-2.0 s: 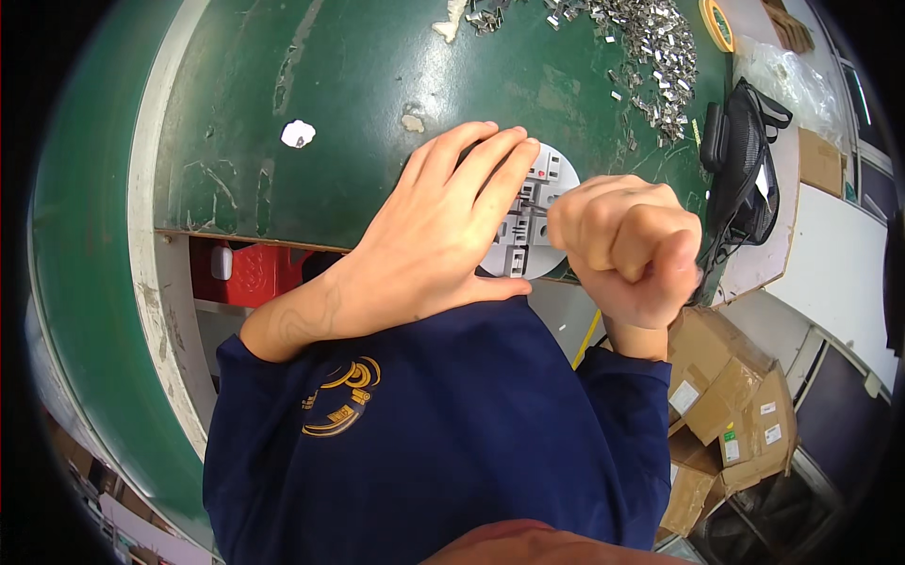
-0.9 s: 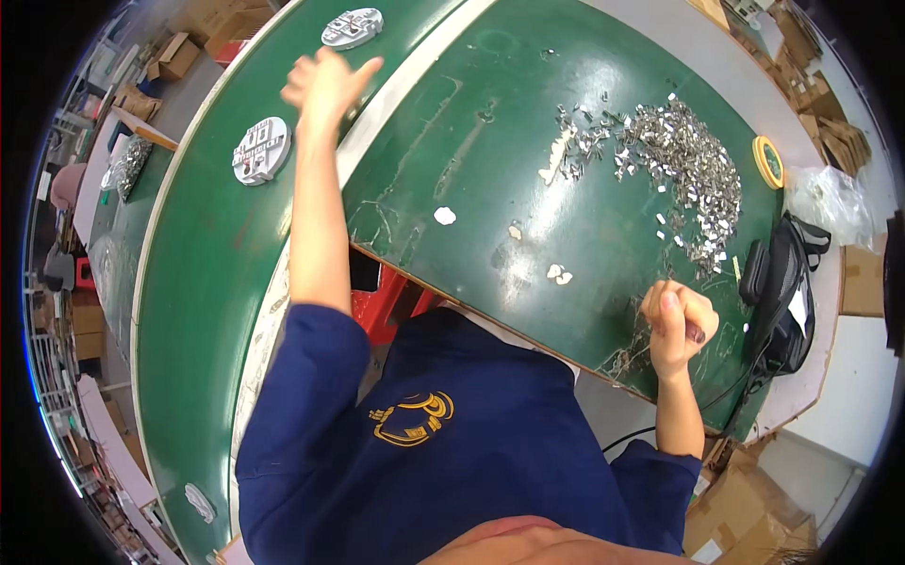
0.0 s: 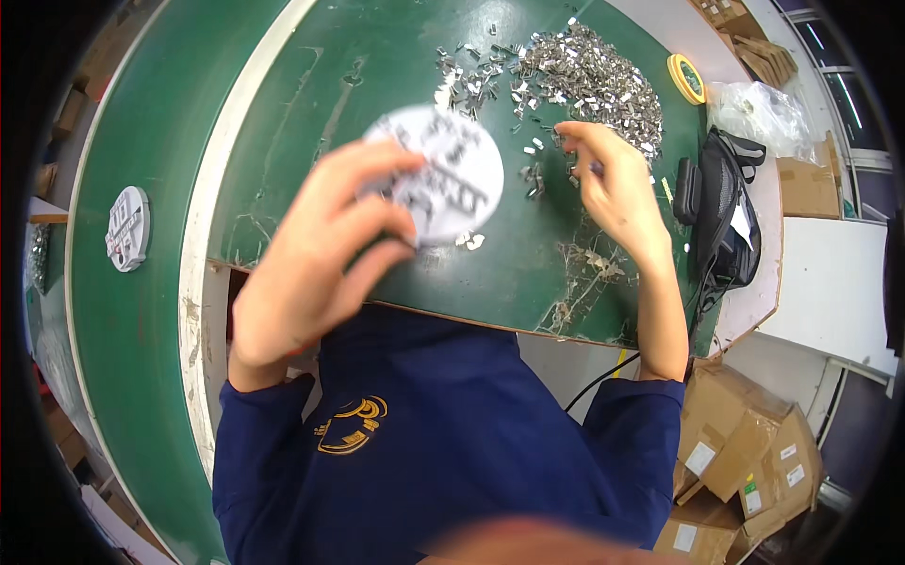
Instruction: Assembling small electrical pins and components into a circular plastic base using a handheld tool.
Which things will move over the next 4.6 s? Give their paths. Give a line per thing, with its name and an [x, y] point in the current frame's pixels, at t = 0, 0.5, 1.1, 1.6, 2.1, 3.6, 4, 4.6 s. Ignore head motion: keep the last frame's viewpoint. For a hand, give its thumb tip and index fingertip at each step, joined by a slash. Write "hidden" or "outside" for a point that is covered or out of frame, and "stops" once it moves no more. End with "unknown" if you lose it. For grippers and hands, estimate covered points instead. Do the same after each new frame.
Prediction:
round white plastic socket base: [434, 175] [484, 286] [478, 286] [477, 286] [477, 286] [481, 280] stops
small yellow-handled screwdriver: [595, 168] [552, 223] [552, 227] [573, 216] [570, 223] [582, 274] [579, 293] [576, 290]
small metal contact pin: hidden hidden hidden [521, 218] [529, 209] [515, 276] stops
left hand: [390, 244]/[393, 229] [430, 330]/[439, 327] [428, 321]/[455, 314] [430, 329]/[460, 320] [431, 329]/[459, 323] [498, 290]/[498, 273] [487, 296]/[492, 277] [489, 293]/[496, 276]
right hand: [582, 158]/[566, 129] [532, 222]/[525, 206] [533, 225]/[529, 212] [540, 215]/[536, 200] [540, 218]/[541, 209] [521, 284]/[520, 272] [531, 282]/[528, 271] unknown

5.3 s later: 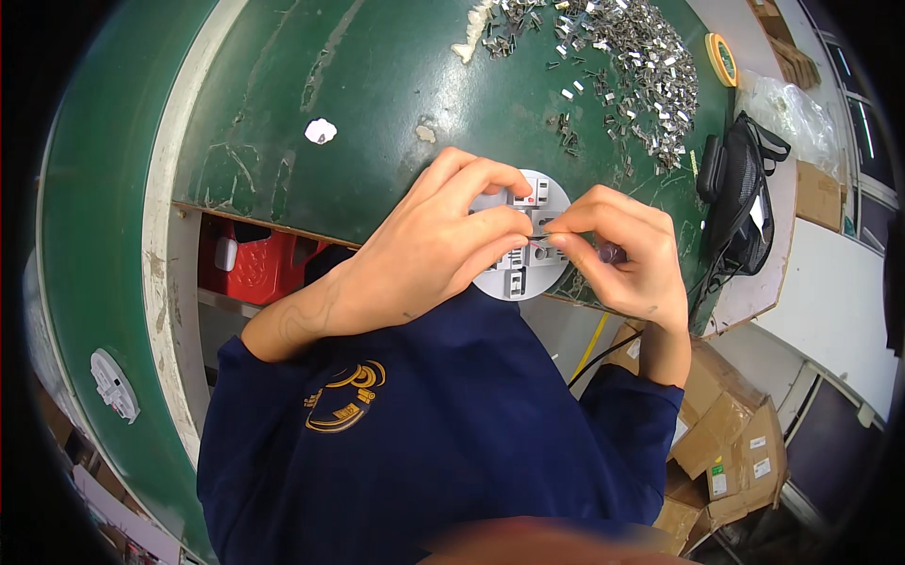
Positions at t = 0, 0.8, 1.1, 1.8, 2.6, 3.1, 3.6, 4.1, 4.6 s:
small yellow-handled screwdriver: [611, 253] [550, 289] [548, 278] [541, 219] [635, 178] [623, 194] [622, 268] [612, 269] [605, 256]
small metal contact pin: [543, 236] [519, 223] [520, 223] hidden hidden hidden hidden hidden hidden
small metal contact pin: hidden hidden hidden hidden hidden [578, 162] [541, 235] [536, 234] [531, 227]
left hand: [512, 246]/[520, 230] [498, 237]/[506, 220] [499, 240]/[506, 221] [511, 305]/[527, 182] [503, 292]/[527, 169] [505, 273]/[527, 167] [504, 237]/[518, 223] [506, 237]/[520, 223] [497, 233]/[514, 216]
right hand: [561, 238]/[562, 231] [547, 252]/[536, 227] [551, 255]/[531, 225] [679, 246]/[636, 271] [592, 161]/[600, 150] [582, 171]/[583, 151] [552, 247]/[556, 232] [545, 244]/[556, 237] [544, 234]/[550, 224]

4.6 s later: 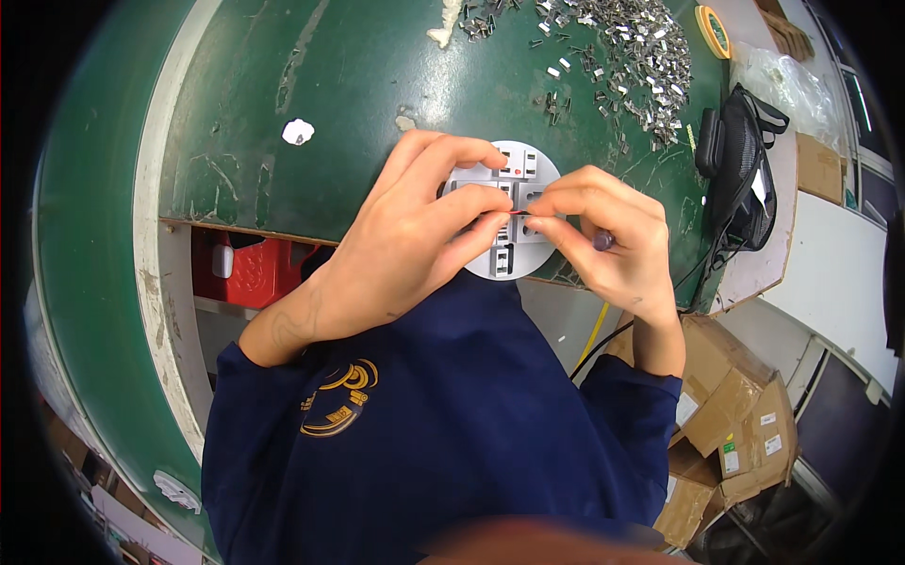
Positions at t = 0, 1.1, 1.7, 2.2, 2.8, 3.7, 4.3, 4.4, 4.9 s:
round white plastic socket base: [503, 210] [502, 211] [513, 226] [501, 215] [521, 232] [498, 219] [490, 227] [492, 226] [99, 178]
small yellow-handled screwdriver: [602, 240] [568, 228] [680, 237] [516, 213] [571, 216] [532, 210] [514, 215] [508, 217] [614, 177]
small metal contact pin: [523, 213] [501, 205] hidden hidden hidden hidden hidden hidden hidden
left hand: [488, 222]/[503, 203] [477, 212]/[486, 195] [476, 229]/[491, 178] [485, 270]/[510, 156] [494, 221]/[501, 199] [479, 247]/[508, 189] [483, 276]/[510, 156] [482, 276]/[510, 157] [310, 150]/[215, 38]
right hand: [537, 219]/[542, 209] [526, 213]/[527, 200] [621, 211]/[616, 245] [637, 253]/[601, 277] [724, 243]/[661, 280] [705, 173]/[621, 239] [650, 220]/[613, 260] [618, 239]/[595, 265] [719, 105]/[698, 171]

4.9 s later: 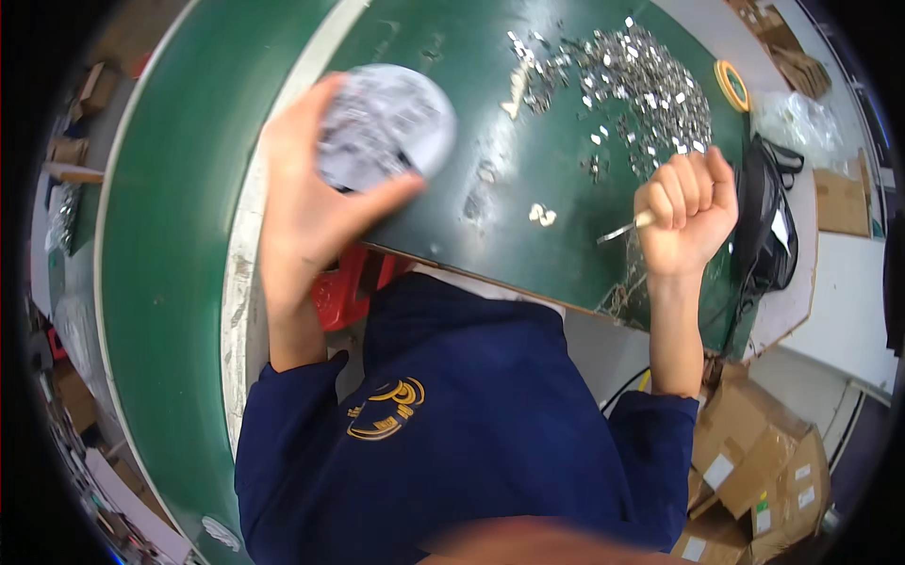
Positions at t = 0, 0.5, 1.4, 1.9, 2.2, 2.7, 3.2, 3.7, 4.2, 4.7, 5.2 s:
round white plastic socket base: [385, 130] [172, 136] stops
small yellow-handled screwdriver: [641, 220] [617, 211] [641, 156] [754, 164] [736, 158] [729, 142] [719, 146] [710, 137] [719, 174] [724, 168] [725, 169]
yellow masking tape roll: [733, 85] [733, 85] [733, 85] [733, 85] [733, 85] [733, 85] [733, 85] [733, 85] [730, 83] [752, 73] [767, 149]
left hand: [411, 187]/[343, 83] [429, 118]/[399, 66] [571, 112]/[586, 106] [550, 89]/[560, 67] [626, 115]/[635, 96] [545, 26]/[529, 10] [617, 9]/[602, 1] outside [709, 90]/[713, 87] [726, 76]/[728, 73] [732, 121]/[765, 105]
right hand: [715, 150]/[707, 208] [657, 139]/[668, 187] [683, 138]/[630, 137] [742, 148]/[739, 134] [720, 144]/[720, 134] [706, 136]/[707, 124] [695, 140]/[698, 130] [684, 137]/[689, 125] [700, 164]/[698, 175] [717, 155]/[720, 156] [761, 165]/[746, 146]

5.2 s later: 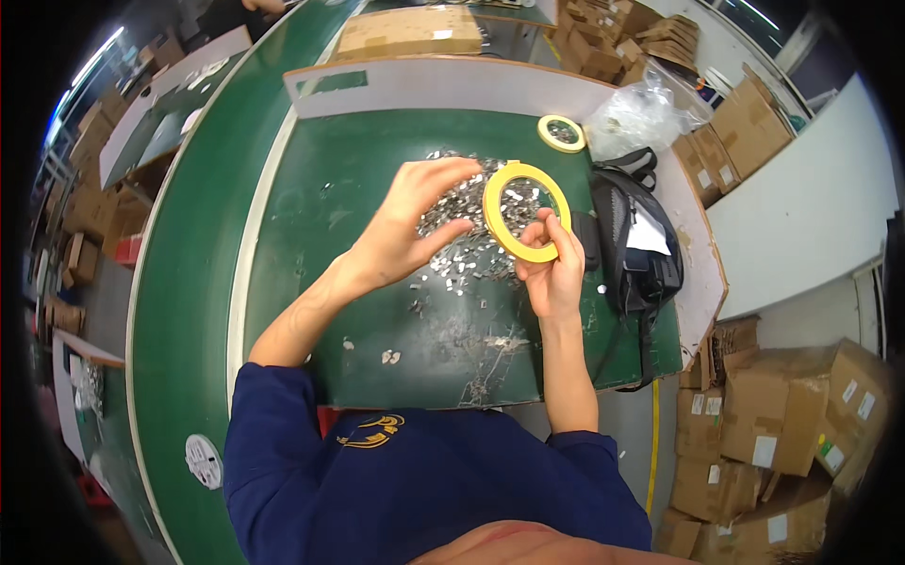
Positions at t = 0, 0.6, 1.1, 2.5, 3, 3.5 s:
yellow masking tape roll: [527, 212] [448, 290] [502, 239] [375, 447] [427, 457] [424, 462]
strip of masking tape: hidden hidden [400, 237] [412, 208] [308, 220] [298, 261]
left hand: [469, 224]/[486, 190] [397, 253]/[406, 231] [321, 231]/[325, 231] unknown
right hand: [559, 215]/[539, 208] [507, 268]/[485, 270] [554, 263]/[542, 269] [442, 400]/[426, 383] [467, 384]/[472, 374] [456, 396]/[447, 373]

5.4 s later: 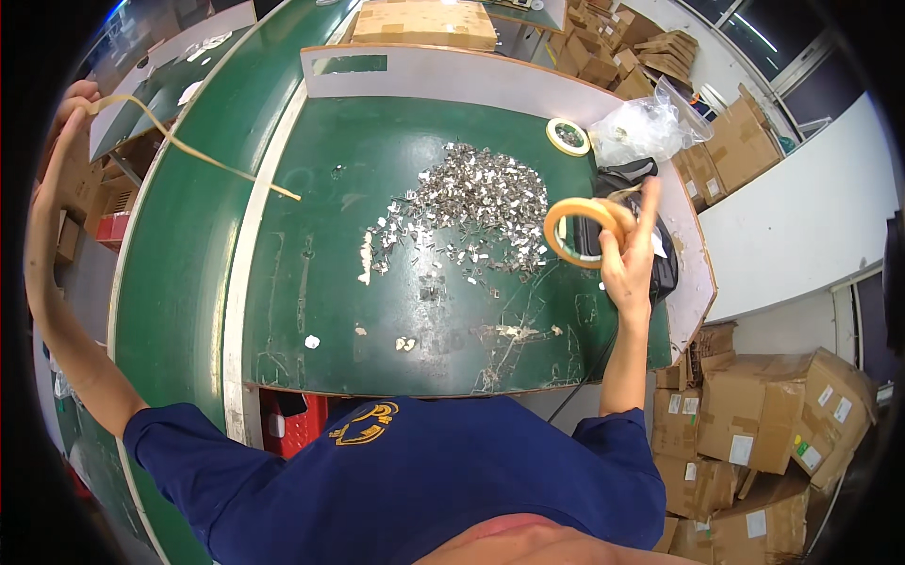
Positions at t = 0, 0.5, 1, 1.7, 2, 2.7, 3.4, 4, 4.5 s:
yellow masking tape roll: [583, 233] [586, 239] [583, 162] hidden hidden hidden [558, 134] stops
strip of masking tape: hidden hidden hidden [338, 151] [382, 142] [306, 97] [427, 176] [474, 184] [454, 188]
right hand: [608, 231]/[640, 179] [611, 239]/[609, 207] [600, 161]/[584, 133] [410, 106]/[390, 76] [408, 149]/[398, 129] [449, 166]/[456, 159] [528, 185]/[485, 140] [487, 219]/[484, 154] [518, 250]/[475, 156]

